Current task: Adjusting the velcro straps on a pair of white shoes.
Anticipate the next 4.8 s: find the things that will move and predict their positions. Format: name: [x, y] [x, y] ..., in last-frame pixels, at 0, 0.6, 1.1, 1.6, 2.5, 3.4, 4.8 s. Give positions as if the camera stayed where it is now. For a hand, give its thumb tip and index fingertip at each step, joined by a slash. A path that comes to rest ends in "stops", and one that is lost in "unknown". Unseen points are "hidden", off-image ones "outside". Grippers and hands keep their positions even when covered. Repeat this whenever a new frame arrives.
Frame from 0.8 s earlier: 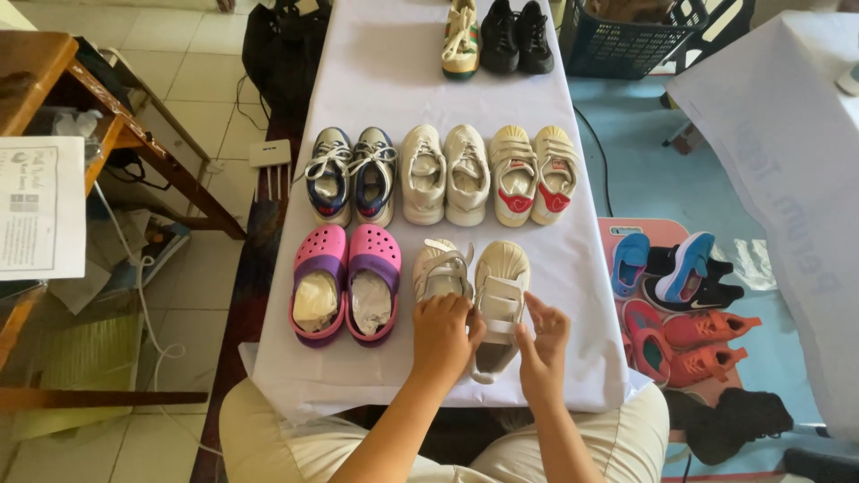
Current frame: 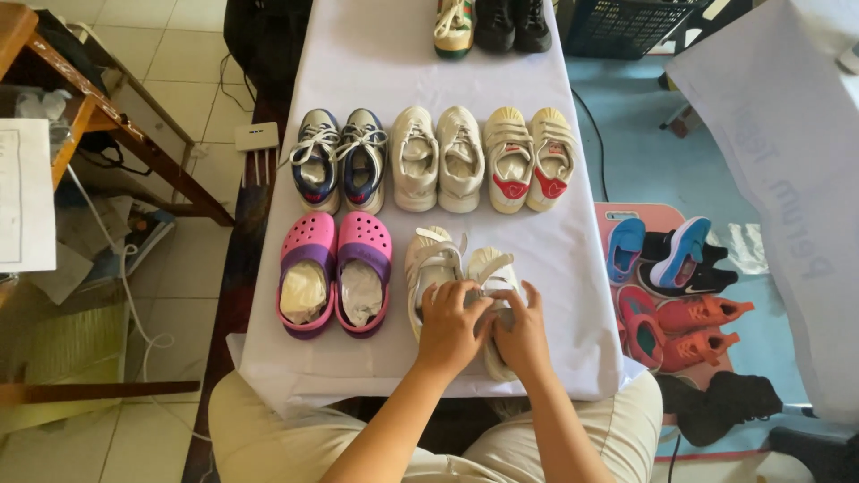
right hand: [496, 321]/[495, 298] [497, 318]/[500, 305] [498, 314]/[506, 302] [498, 317]/[507, 307] [496, 313]/[501, 291] [507, 294]/[512, 301] [493, 305]/[499, 302]

